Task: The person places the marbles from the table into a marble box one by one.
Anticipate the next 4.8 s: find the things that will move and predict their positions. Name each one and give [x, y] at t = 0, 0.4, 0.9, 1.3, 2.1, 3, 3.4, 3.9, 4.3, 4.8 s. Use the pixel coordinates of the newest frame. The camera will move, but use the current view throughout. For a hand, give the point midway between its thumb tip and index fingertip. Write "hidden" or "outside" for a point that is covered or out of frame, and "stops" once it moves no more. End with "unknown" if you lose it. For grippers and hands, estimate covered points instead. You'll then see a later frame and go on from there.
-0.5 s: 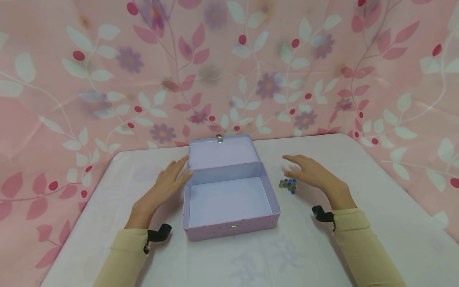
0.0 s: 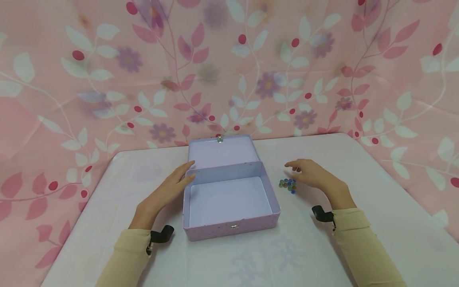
blue glass marble: [293, 181] [293, 181] [293, 181] [293, 181] [292, 179] [292, 176] [290, 173] [281, 167] [275, 166] [269, 168]
right hand: [288, 171] [291, 176] [293, 178] [295, 179] [292, 181] [291, 177] [287, 173] [279, 168] [273, 168] [266, 171]

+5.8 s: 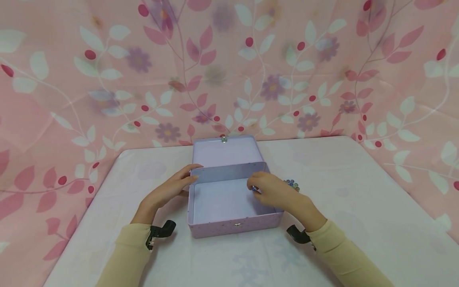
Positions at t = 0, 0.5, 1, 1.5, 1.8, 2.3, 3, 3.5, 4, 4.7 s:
blue glass marble: [255, 189] [257, 197] [258, 199] [246, 197] [238, 196] [224, 193] stops
right hand: [251, 193] [254, 199] [256, 200] [254, 200] [250, 197] [257, 187] [265, 177] [281, 170] [293, 175] [295, 184]

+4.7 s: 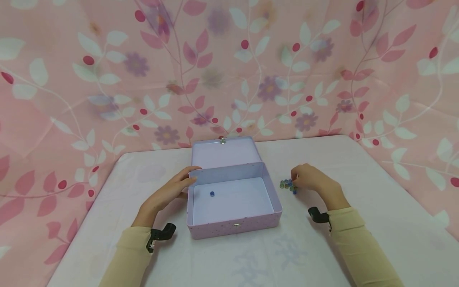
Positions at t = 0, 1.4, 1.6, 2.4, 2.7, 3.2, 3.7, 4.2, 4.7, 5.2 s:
teal glass marble: hidden hidden [291, 178] [289, 176] [288, 176] [284, 177] [277, 178] [275, 176] [263, 178] [253, 192]
right hand: [293, 183] [292, 181] [290, 179] [287, 177] [286, 176] [282, 178] [277, 179] [272, 177] [259, 182] [250, 196]

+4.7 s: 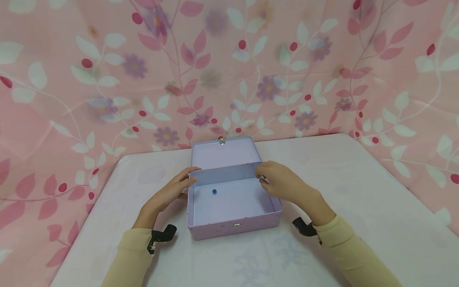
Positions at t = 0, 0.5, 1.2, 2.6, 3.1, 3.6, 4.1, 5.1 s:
teal glass marble: [262, 178] [252, 192] [254, 199] [255, 204] stops
right hand: [258, 182] [249, 196] [253, 201] [257, 183] [263, 178] [276, 175] [289, 179] [287, 185]

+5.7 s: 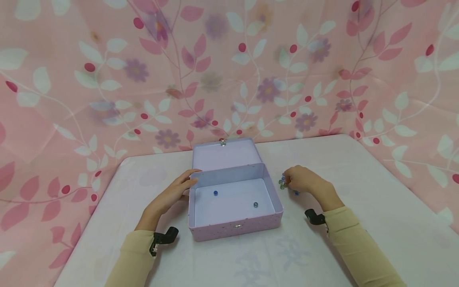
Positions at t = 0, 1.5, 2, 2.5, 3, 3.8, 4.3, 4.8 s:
blue glass marble: [286, 183] [285, 174] [274, 172] [257, 187] [252, 199] [210, 191] stops
right hand: [288, 185] [282, 174] [270, 175] [253, 191] [250, 203] [251, 205] [251, 202] [256, 190]

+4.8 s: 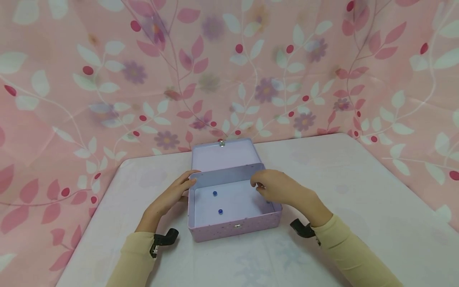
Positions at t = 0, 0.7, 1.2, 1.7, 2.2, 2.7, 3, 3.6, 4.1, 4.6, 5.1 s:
greenish glass marble: hidden hidden hidden hidden hidden [281, 180] [279, 179] [273, 177] [271, 174] [266, 175] [259, 182]
right hand: [255, 190] [272, 173] [284, 181] [284, 182] [283, 182] [283, 181] [280, 181] [271, 179] [268, 177] [262, 179] [256, 187]

